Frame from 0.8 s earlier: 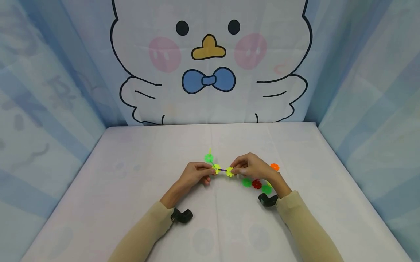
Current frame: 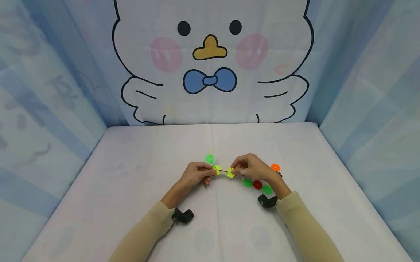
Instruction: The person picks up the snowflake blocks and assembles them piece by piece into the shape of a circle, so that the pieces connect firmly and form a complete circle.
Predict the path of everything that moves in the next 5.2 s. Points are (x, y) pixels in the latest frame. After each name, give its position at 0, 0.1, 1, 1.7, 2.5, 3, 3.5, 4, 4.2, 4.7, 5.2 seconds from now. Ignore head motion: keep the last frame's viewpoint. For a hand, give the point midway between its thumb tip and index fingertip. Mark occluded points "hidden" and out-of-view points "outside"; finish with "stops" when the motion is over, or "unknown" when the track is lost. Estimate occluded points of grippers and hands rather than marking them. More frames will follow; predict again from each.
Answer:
yellow snowflake block: (230, 172) (230, 172) (230, 173) (225, 171) (221, 173) stops
green snowflake block: (247, 183) (247, 183) (247, 183) (247, 183) (247, 183) (247, 182) (247, 182) (247, 180) (245, 177) (236, 173) (229, 172)
right hand: (232, 172) (232, 172) (232, 173) (229, 170) (229, 173) (248, 181) (249, 182) (249, 179) (246, 176) (237, 171) (232, 171)

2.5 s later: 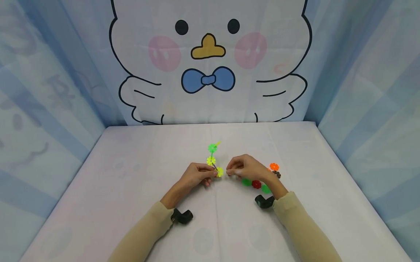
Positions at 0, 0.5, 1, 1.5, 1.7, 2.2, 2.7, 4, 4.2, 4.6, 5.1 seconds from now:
green snowflake block: (246, 183) (245, 182) (246, 181) (245, 180) (243, 177) (234, 172) (228, 171) (223, 170) stops
right hand: (228, 172) (246, 180) (248, 182) (248, 178) (245, 175) (236, 171) (231, 170) (226, 172) stops

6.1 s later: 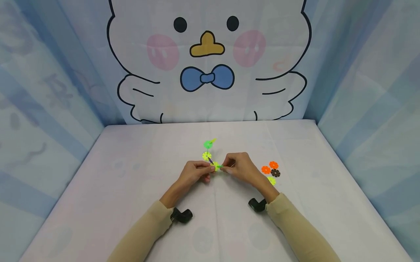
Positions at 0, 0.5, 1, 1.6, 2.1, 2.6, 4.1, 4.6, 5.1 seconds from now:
orange snowflake block: (274, 164) (274, 164) (273, 164) (273, 164) (274, 164) (264, 163) (228, 169) stops
right hand: (223, 169) (233, 169) (258, 163) (273, 165) (274, 164) (265, 161) (229, 168) stops

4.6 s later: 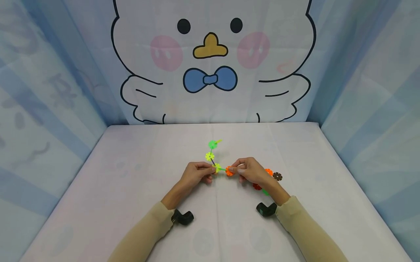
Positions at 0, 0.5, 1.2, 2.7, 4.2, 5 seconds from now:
yellow snowflake block: (217, 168) (217, 167) (217, 168) (216, 165) (211, 162) (211, 161)
orange snowflake block: (230, 172) (229, 171) (230, 172) (226, 173) (220, 172) (220, 171)
right hand: (230, 170) (230, 169) (230, 170) (229, 170) (238, 165) (269, 173)

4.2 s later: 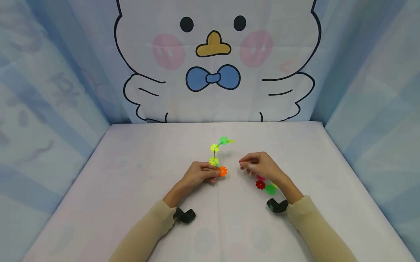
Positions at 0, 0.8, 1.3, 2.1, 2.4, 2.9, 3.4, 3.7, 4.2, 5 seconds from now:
orange snowflake block: hidden (270, 172) (271, 171) (268, 169) (254, 170) (238, 169) (231, 170) stops
right hand: (240, 165) (272, 173) (271, 172) (272, 169) (259, 170) (243, 171) (236, 172) (234, 172) stops

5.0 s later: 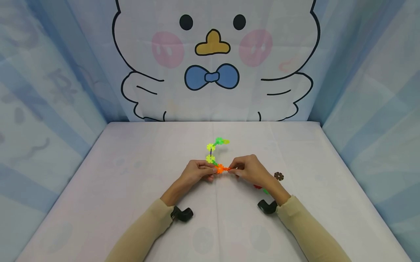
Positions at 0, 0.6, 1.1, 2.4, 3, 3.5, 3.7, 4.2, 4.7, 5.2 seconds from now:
right hand: (230, 172) (229, 171) (229, 171) (235, 171) (264, 170) (277, 174) stops

